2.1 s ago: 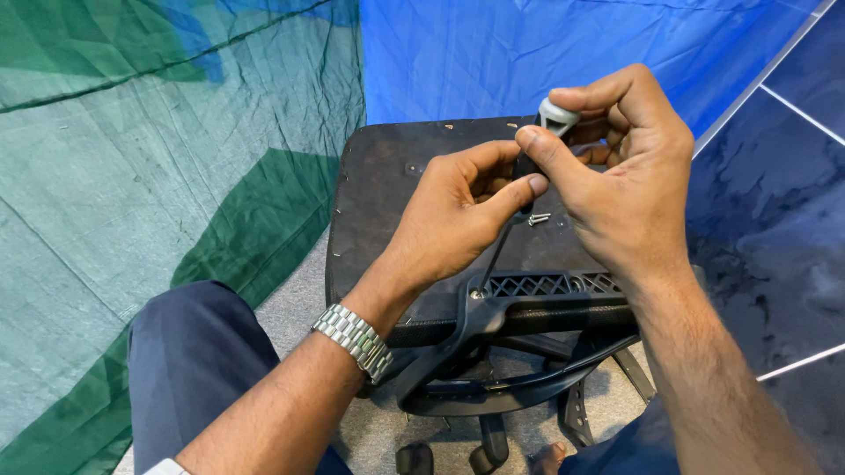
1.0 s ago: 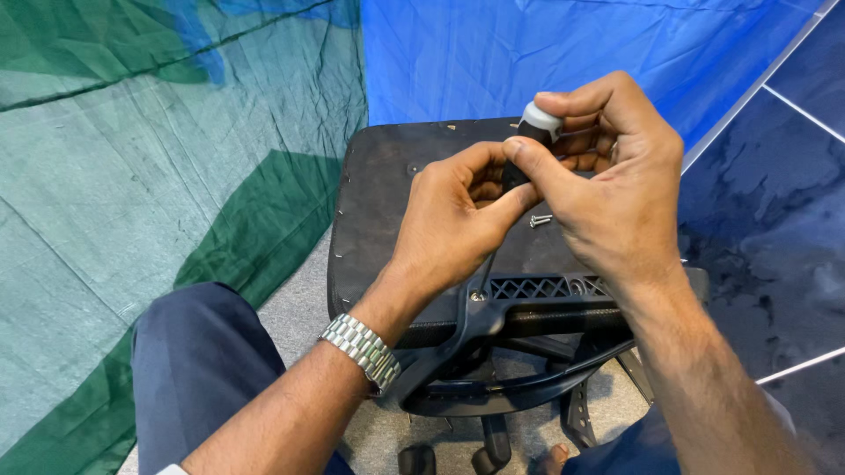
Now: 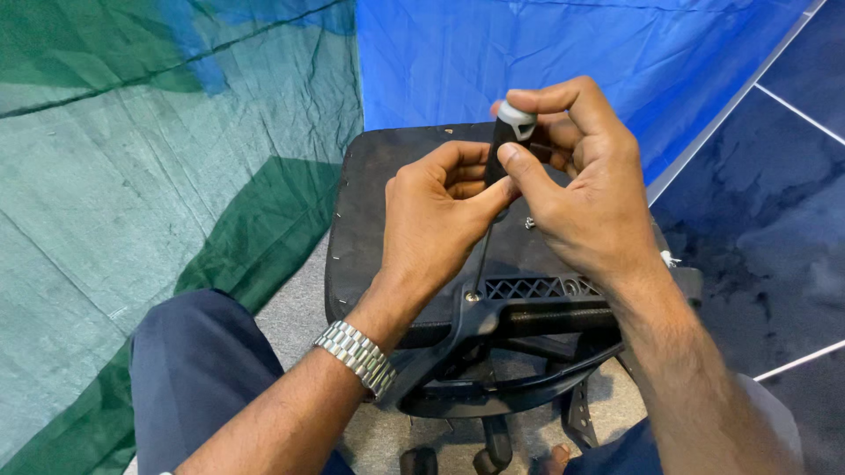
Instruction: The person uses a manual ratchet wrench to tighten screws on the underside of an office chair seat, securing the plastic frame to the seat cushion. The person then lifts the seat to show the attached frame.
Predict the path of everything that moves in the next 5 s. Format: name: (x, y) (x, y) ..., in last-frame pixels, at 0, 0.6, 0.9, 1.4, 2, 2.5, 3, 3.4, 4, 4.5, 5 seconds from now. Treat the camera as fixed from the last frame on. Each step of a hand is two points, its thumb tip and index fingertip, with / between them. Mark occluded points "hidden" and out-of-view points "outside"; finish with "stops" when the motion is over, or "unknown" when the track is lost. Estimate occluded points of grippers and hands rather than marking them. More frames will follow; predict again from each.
black and grey screwdriver: (498, 179) (500, 177) (504, 179) (495, 181) (495, 183) (496, 180) (504, 180) (518, 177) (472, 217) (492, 251) (490, 252)
left hand: (518, 175)/(499, 157) (521, 179)/(508, 169) (521, 184)/(516, 171) (526, 184)/(498, 161) (520, 178)/(525, 167) (514, 181)/(498, 165) (508, 184)/(518, 173) (537, 196)/(537, 160) (501, 169)/(483, 183) (514, 222)/(505, 235) (517, 232)/(512, 242)
right hand: (506, 146)/(519, 111) (497, 137)/(521, 111) (496, 133)/(527, 109) (496, 144)/(508, 99) (501, 152)/(514, 112) (490, 142)/(513, 114) (491, 131)/(527, 103) (525, 154)/(555, 88) (558, 214)/(556, 206) (526, 240)/(523, 223) (523, 236)/(521, 229)

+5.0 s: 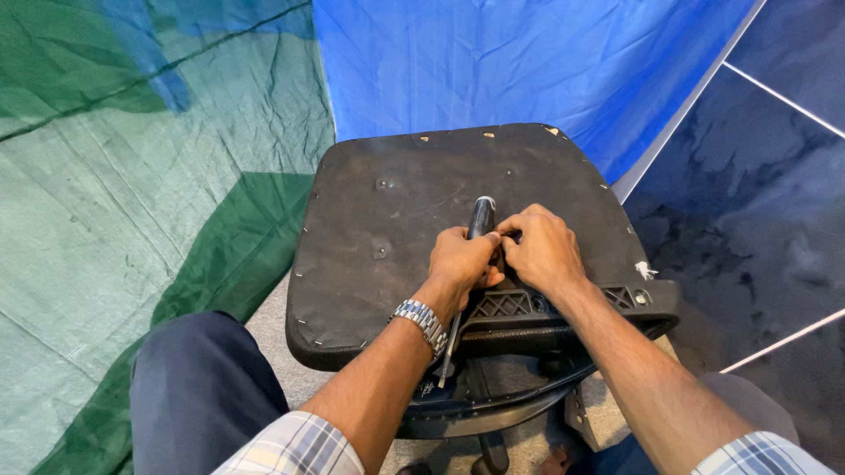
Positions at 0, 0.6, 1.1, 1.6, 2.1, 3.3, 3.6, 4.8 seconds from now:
black and grey screwdriver: (470, 257) (475, 251) (484, 255) (479, 282) (480, 281) (481, 278) (480, 277) (500, 282)
silver screw: (512, 240) (516, 245) (542, 260) (540, 290) (535, 293) (532, 290) stops
left hand: (496, 235)/(492, 245) (510, 239)/(491, 234) (523, 237)/(507, 236) (506, 256)/(502, 262) (505, 255)/(503, 262) (506, 255)/(504, 261) (506, 255)/(503, 259) (531, 311)/(506, 279)
right hand: (502, 239)/(500, 231) (521, 246)/(516, 234) (551, 248)/(546, 239) (549, 284)/(549, 273) (544, 292)/(541, 279) (542, 296)/(540, 286) (536, 293)/(543, 283) (534, 296)/(548, 277)

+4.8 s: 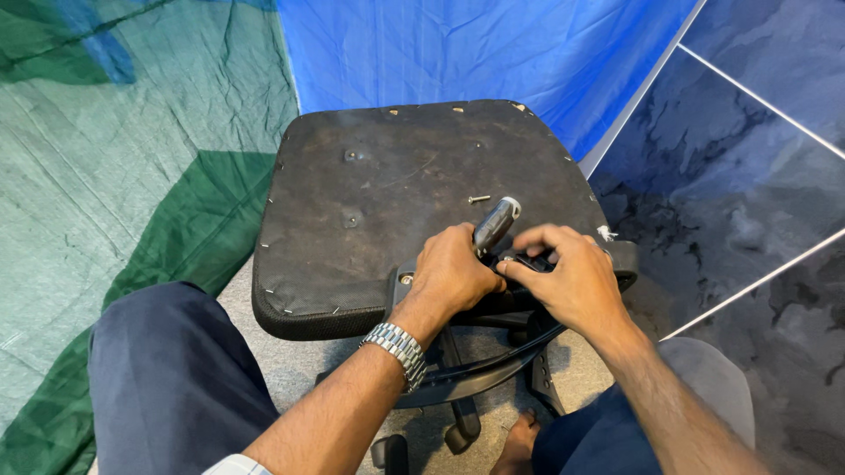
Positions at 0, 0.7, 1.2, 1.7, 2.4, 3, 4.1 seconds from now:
black and grey screwdriver: (475, 256) (477, 253) (531, 177) (557, 120) (556, 129) (549, 133) (522, 140)
silver screw: (502, 264) (508, 262) (513, 271) stops
left hand: (505, 283)/(480, 254) (508, 275)/(482, 244) (559, 173)/(560, 173) (581, 128)/(574, 81) (581, 137)/(569, 99) (566, 144)/(564, 96) (536, 148)/(527, 97)
right hand: (508, 269)/(521, 250) (510, 262)/(524, 237) (543, 139)/(548, 72) (575, 81)/outside (568, 87)/outside (554, 97)/(569, 12) (536, 85)/(526, 29)

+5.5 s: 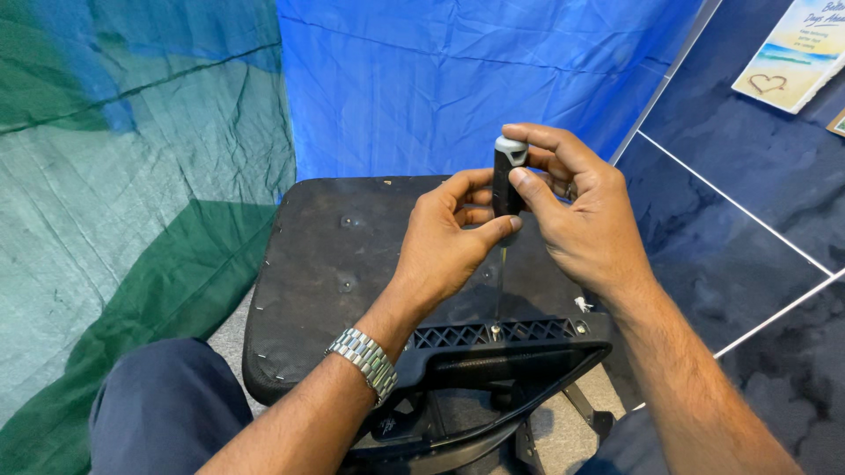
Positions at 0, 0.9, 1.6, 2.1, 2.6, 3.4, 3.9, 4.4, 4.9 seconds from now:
left hand: (516, 222)/(509, 180) (520, 202)/(482, 149) (533, 206)/(486, 137) (530, 205)/(488, 163) (520, 209)/(480, 154) (533, 220)/(497, 149) (531, 220)/(497, 154) (525, 212)/(515, 192) (532, 199)/(514, 186)
right hand: (517, 175)/(508, 133) (511, 180)/(517, 149) (521, 168)/(521, 145) (517, 183)/(511, 142) (497, 182)/(520, 147) (512, 175)/(520, 150) (501, 182)/(511, 157) (496, 179)/(508, 158) (510, 173)/(506, 148)

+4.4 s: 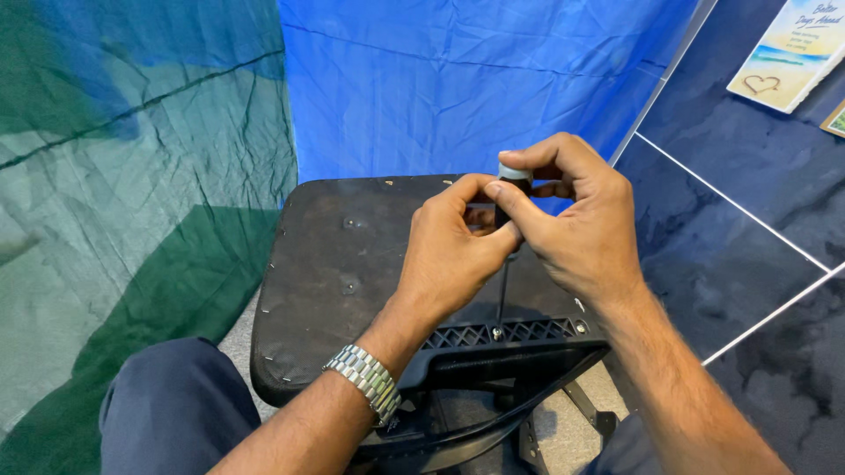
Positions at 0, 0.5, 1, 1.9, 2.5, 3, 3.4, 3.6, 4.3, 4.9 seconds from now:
left hand: (522, 216)/(511, 196) (529, 202)/(510, 189) (525, 201)/(512, 187) (525, 202)/(509, 175) (525, 206)/(502, 182) (536, 209)/(493, 167) (539, 213)/(497, 158) (534, 214)/(489, 157) (521, 207)/(490, 147) (527, 214)/(490, 177)
right hand: (492, 184)/(504, 162) (506, 177)/(501, 152) (504, 176)/(500, 145) (509, 173)/(502, 145) (493, 179)/(510, 162) (495, 172)/(518, 160) (508, 172)/(527, 161) (509, 178)/(519, 166) (504, 181)/(518, 165) (506, 184)/(524, 174)

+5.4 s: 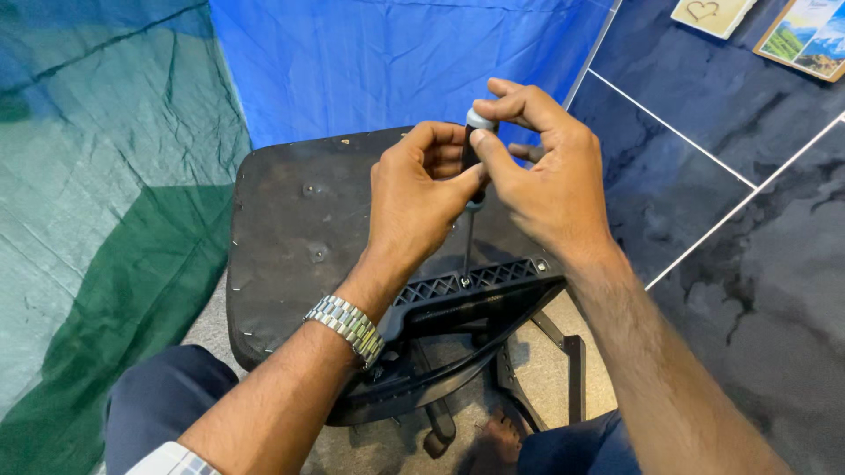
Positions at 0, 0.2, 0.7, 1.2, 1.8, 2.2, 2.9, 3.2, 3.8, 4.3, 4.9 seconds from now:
left hand: (487, 161)/(468, 142) (500, 165)/(473, 139) (500, 169)/(470, 146) (490, 166)/(466, 147) (483, 159)/(463, 147) (490, 157)/(473, 133) (488, 160)/(484, 125) (484, 161)/(481, 128) (487, 171)/(458, 146) (488, 165)/(468, 136) (501, 152)/(482, 123)
right hand: (477, 133)/(485, 118) (472, 134)/(489, 120) (467, 126)/(491, 112) (463, 132)/(480, 115) (462, 140)/(474, 112) (474, 140)/(485, 108) (466, 138)/(479, 103) (472, 136)/(474, 99) (474, 155)/(459, 115) (476, 155)/(464, 112) (488, 139)/(478, 98)

